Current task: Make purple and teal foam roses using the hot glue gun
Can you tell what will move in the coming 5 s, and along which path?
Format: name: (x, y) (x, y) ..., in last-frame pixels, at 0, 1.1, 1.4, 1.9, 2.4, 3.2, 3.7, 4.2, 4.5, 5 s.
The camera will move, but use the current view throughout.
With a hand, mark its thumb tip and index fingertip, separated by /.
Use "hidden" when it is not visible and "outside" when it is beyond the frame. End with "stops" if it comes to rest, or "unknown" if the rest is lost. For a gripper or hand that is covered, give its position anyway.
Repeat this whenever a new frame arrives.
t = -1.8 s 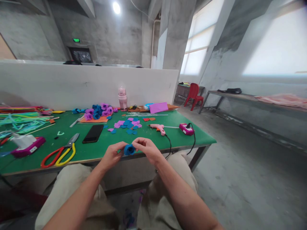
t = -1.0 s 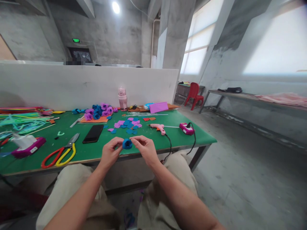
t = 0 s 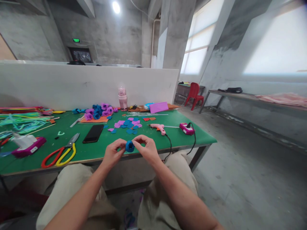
teal foam rose: (130, 146) (126, 139) (127, 139) (128, 141) (129, 141) (125, 141) (127, 140) (125, 140) (128, 143) (128, 143)
left hand: (128, 147)/(130, 147) (126, 144)/(123, 145) (127, 146)/(124, 146) (129, 147)/(126, 148) (129, 147)/(126, 148) (122, 143)/(122, 144) (131, 148)/(128, 149) (128, 147)/(125, 148) (128, 149)/(127, 149) (130, 147)/(127, 150)
right hand: (134, 142)/(133, 144) (129, 146)/(130, 141) (132, 145)/(128, 141) (130, 146)/(129, 142) (133, 144)/(130, 141) (138, 137)/(137, 139) (126, 145)/(128, 142) (127, 148)/(128, 141) (127, 148)/(127, 144) (128, 147)/(128, 141)

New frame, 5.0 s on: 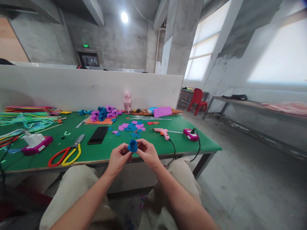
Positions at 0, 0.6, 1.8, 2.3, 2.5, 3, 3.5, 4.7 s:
right hand: (133, 150)/(133, 145) (136, 146)/(135, 149) (131, 150)/(131, 147) (133, 150)/(133, 148) (132, 150)/(133, 147) (133, 148)/(133, 146) (138, 142)/(138, 141) (131, 154)/(132, 143)

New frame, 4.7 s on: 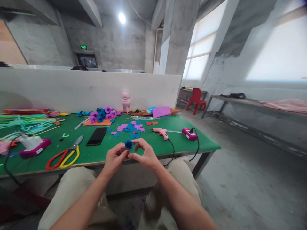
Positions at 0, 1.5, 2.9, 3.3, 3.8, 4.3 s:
teal foam rose: (129, 145) (126, 140) (111, 122) stops
left hand: (129, 150)/(130, 150) (133, 150)/(133, 156) (117, 125)/(117, 126) stops
right hand: (129, 155)/(130, 144) (131, 148)/(129, 146) (142, 124)/(142, 126) (141, 126)/(141, 127) (139, 124)/(139, 124) (138, 122)/(139, 124)

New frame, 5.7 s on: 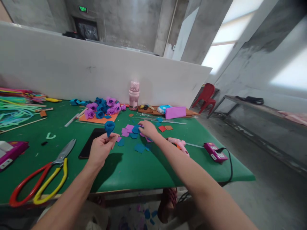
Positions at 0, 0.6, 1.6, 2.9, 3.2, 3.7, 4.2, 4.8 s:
teal foam rose: (109, 128) (112, 128) (113, 127) (117, 128) (117, 129) stops
left hand: (119, 137)/(119, 137) (120, 137)/(120, 137) (121, 138)/(121, 137) (125, 138)/(125, 138) stops
right hand: (140, 128)/(139, 125) (138, 138)/(134, 136) (147, 128)/(146, 128) (153, 127)/(150, 126) (153, 128)/(148, 124) (153, 127)/(147, 125) (151, 126)/(148, 126) (152, 125)/(148, 121)

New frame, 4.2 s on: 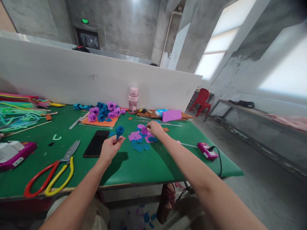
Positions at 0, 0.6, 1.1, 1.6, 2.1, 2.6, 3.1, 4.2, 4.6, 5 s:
teal foam rose: (119, 131) (120, 132) (119, 132) (125, 135) (134, 138) (139, 140) (140, 143) (142, 145) (144, 147) (145, 147)
purple foam petal piece: hidden hidden (147, 132) (145, 139) (142, 162) (146, 161) (143, 163) (142, 163) stops
pink hot glue gun: (178, 142) (178, 142) (178, 142) (178, 142) (178, 142) (178, 142) (178, 145) (163, 162) (159, 162) (157, 162)
left hand: (125, 139)/(125, 139) (126, 140)/(126, 139) (126, 140)/(126, 140) (132, 139)/(133, 140) (142, 155)/(141, 150) (147, 156)/(142, 156) (144, 158)/(141, 160) (141, 159)/(138, 162) (143, 161)/(141, 164) (143, 161)/(141, 163)
right hand: (149, 128)/(146, 128) (150, 126)/(146, 123) (151, 128)/(148, 127) (151, 137)/(150, 136) (152, 152)/(149, 152) (146, 161)/(146, 162) (180, 150)/(182, 151) (165, 167)/(164, 172) (162, 166)/(161, 171) (161, 168)/(162, 174)

